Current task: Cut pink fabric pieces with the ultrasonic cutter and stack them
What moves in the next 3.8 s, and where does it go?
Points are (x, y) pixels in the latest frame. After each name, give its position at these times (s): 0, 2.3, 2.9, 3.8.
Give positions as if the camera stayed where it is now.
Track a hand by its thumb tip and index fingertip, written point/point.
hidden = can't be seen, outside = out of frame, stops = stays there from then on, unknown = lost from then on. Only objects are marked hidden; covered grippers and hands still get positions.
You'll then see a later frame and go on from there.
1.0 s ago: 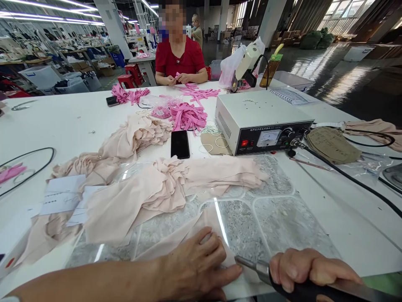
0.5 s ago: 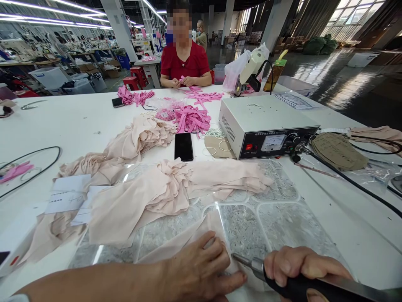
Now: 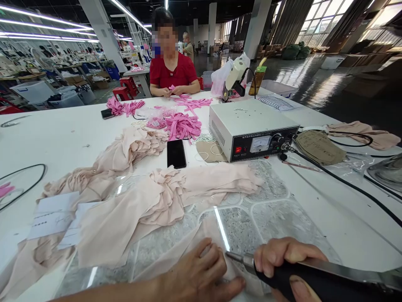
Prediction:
black ultrasonic cutter with metal tip: (295, 275) outside hidden hidden
pale pink fabric piece: (192, 247) (184, 277) (140, 218) (140, 209)
left hand: (232, 286)/(242, 278) (194, 245)/(199, 241) (124, 224)/(132, 228) (118, 220)/(124, 218)
right hand: (298, 269)/(295, 265) (198, 273)/(203, 239) (147, 183)/(154, 182) (136, 192)/(137, 186)

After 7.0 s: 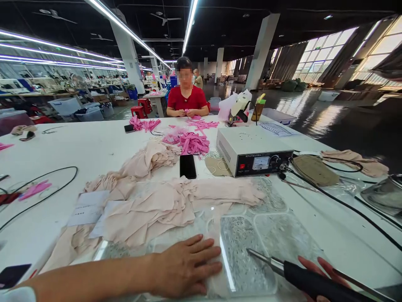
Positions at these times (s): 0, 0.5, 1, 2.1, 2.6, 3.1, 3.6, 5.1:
black ultrasonic cutter with metal tip: hidden hidden (295, 261) hidden (290, 254) (299, 253) (300, 252) (286, 243)
pale pink fabric piece: (185, 270) (186, 274) (186, 269) (188, 267) (193, 258) (200, 256) (200, 258) (197, 255)
left hand: (207, 294)/(220, 266) (194, 284)/(206, 267) (215, 262)/(226, 248) (212, 260)/(222, 254) (219, 253)/(231, 241) (215, 253)/(230, 245) (215, 253)/(228, 246) (217, 252)/(227, 247)

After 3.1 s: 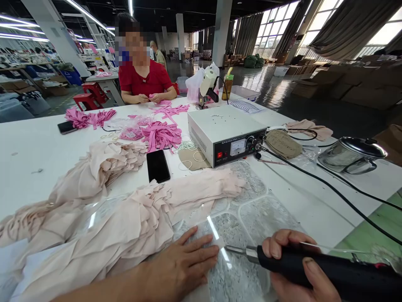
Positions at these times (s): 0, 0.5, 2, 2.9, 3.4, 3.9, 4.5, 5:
black ultrasonic cutter with metal tip: (298, 264) (300, 266) (284, 257) (281, 259) (274, 259) (261, 264) (268, 271) (268, 274)
pale pink fabric piece: (185, 292) (185, 294) (182, 291) outside outside outside outside outside
left hand: (204, 278)/(220, 260) (203, 277)/(217, 262) (206, 277)/(216, 263) (206, 282)/(215, 262) (198, 289)/(206, 270) (198, 291)/(206, 271) (198, 288)/(206, 272) (199, 287)/(208, 273)
right hand: (310, 255)/(297, 246) (316, 256)/(302, 250) (290, 247)/(285, 244) (282, 248)/(282, 248) (280, 244)/(282, 244) (270, 252)/(268, 250) (274, 255)/(272, 252) unknown

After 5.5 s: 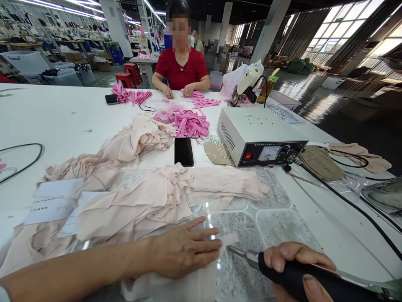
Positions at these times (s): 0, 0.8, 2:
black ultrasonic cutter with metal tip: (292, 274) (304, 274) outside
pale pink fabric piece: (177, 279) (179, 283) (207, 277)
left hand: (209, 262)/(219, 255) (207, 266)/(216, 256) (217, 260)/(229, 257)
right hand: (312, 269)/(303, 265) (306, 261)/(306, 260) (364, 283)/(360, 277)

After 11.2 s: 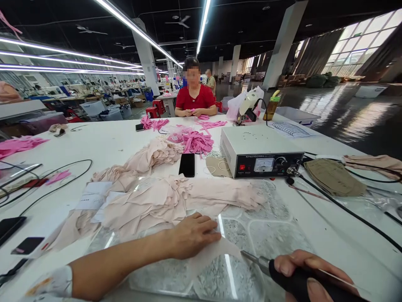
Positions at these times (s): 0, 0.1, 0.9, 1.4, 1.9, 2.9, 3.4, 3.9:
black ultrasonic cutter with metal tip: hidden (301, 287) outside outside outside outside outside outside
pale pink fabric piece: (192, 252) (190, 251) (185, 255) (178, 256) (178, 256) (179, 248) (180, 249) (179, 252)
left hand: (209, 240)/(218, 239) (208, 238)/(217, 237) (212, 252)/(222, 242) (219, 266)/(222, 262) (221, 259)/(219, 262) (220, 265)/(223, 268) (221, 265)/(220, 266) (219, 266)/(220, 265)

